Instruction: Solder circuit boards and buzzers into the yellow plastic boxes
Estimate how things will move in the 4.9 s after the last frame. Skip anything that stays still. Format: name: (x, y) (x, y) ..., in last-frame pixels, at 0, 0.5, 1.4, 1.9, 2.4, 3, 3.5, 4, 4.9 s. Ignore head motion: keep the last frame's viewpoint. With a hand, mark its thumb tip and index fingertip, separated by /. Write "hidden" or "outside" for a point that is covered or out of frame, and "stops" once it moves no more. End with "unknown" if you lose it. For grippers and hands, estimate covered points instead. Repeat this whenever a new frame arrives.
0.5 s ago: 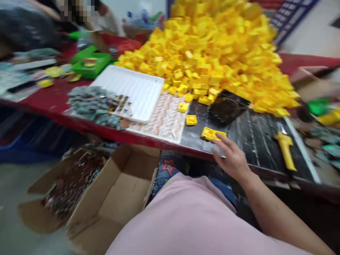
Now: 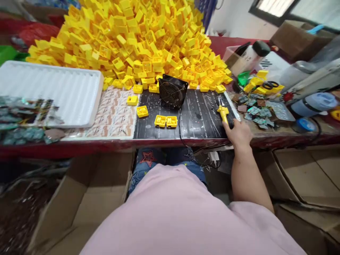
yellow soldering gun: (224, 115) (233, 119) (216, 99) (199, 108) (158, 113) (154, 112) (154, 112) (154, 113) (160, 117)
yellow plastic box: (142, 111) (142, 111) (142, 111) (144, 113) hidden hidden hidden hidden (133, 126)
yellow plastic box: (132, 101) (132, 101) (132, 101) (132, 101) (134, 98) (149, 109) (133, 125) (127, 122) (148, 123)
yellow plastic box: (172, 122) (172, 122) (172, 122) (172, 122) (161, 124) (160, 125) (159, 127) (161, 126) (169, 124)
right hand: (225, 123)/(231, 121) (229, 136)/(227, 132) unknown

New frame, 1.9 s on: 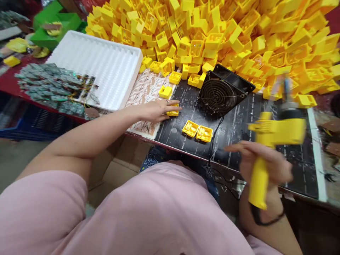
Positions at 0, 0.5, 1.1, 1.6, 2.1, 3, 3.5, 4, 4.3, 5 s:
yellow soldering gun: (267, 145) (192, 127) (187, 124) (188, 125) (188, 126) (194, 134) (160, 115) (141, 117) (139, 114) (176, 118)
yellow plastic box: (173, 111) hidden hidden hidden hidden (158, 127) (158, 127) (158, 128) (157, 127) (162, 125)
yellow plastic box: (166, 92) (167, 89) (181, 106) (158, 123) (153, 118) (174, 126) stops
yellow plastic box: (190, 129) (190, 129) (190, 129) (190, 129) (190, 129) (189, 133) (182, 130) (187, 133) stops
yellow plastic box: (205, 134) (189, 131) (187, 132) (185, 133) (188, 133) (198, 135) (201, 137) (204, 138) stops
small circuit board with buzzer: hidden hidden hidden hidden hidden hidden (83, 83) (73, 75) (66, 70) hidden
left hand: (164, 113)/(178, 107) (174, 104)/(175, 89) (176, 109)/(184, 98) (160, 121)/(164, 109) (148, 119)/(163, 118) (93, 88)/(88, 92) (80, 70)/(81, 75) unknown
right hand: (230, 155)/(227, 143) (187, 138)/(187, 131) (183, 136)/(185, 131) (183, 139)/(184, 131) (184, 137)/(186, 130) (193, 135)/(195, 133) (172, 133)/(170, 117) (159, 131)/(154, 122) (158, 131)/(152, 121) (183, 133)/(196, 101)

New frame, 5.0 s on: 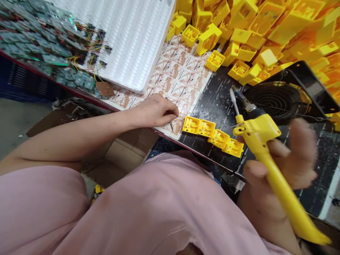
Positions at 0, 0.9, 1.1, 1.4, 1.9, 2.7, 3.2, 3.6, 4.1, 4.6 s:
yellow soldering gun: (266, 152) (286, 156) (291, 168) (296, 172) (284, 167) (273, 165) (287, 170) (253, 168) (246, 168) (233, 164)
yellow plastic box: (192, 125) (192, 125) (193, 126) (195, 127) (199, 129) stops
yellow plastic box: (207, 128) (207, 128) (207, 128) (209, 134) (212, 137) stops
left hand: (172, 116)/(173, 118) (178, 117)/(179, 118) (193, 122)/(194, 122) (206, 129)/(205, 130) (190, 121)/(194, 112) (155, 117)/(167, 118) (189, 111)/(183, 114) (189, 119)/(188, 121) (191, 118)/(191, 118) (190, 119)/(188, 118)
right hand: (242, 157)/(283, 124) (303, 162)/(298, 140) (305, 183)/(316, 155) (270, 171)/(316, 165) (281, 165)/(299, 151) (276, 163)/(283, 151) (336, 180)/(284, 152) (241, 163)/(265, 158) (231, 163)/(254, 160) (221, 157)/(232, 164)

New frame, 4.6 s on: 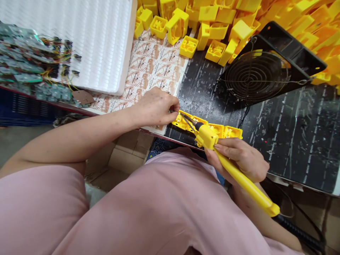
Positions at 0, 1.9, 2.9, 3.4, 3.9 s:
yellow soldering gun: (218, 150) (223, 157) hidden hidden hidden
small circuit board with buzzer: hidden hidden (76, 99) (79, 100) (80, 87)
left hand: (173, 112)/(173, 112) (171, 118)/(169, 120) (175, 119)/(175, 120) (78, 75)/(76, 79) (70, 55)/(69, 61)
right hand: (206, 145)/(216, 150) (209, 153)/(218, 156) unknown

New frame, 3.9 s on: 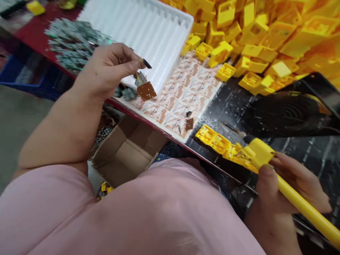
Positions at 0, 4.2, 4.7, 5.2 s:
yellow soldering gun: hidden (264, 198) (270, 180) (275, 165)
small circuit board with buzzer: (146, 90) hidden hidden (202, 133)
left hand: (149, 66)/(138, 68) (211, 138)/(204, 138) (212, 137)/(205, 137) unknown

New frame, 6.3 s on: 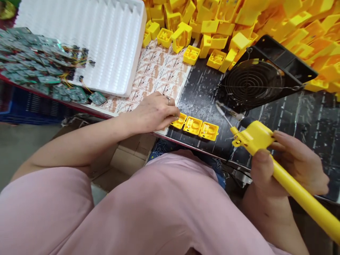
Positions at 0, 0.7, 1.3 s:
left hand: (175, 115)/(174, 117) (184, 123)/(180, 124) (185, 123)/(179, 123)

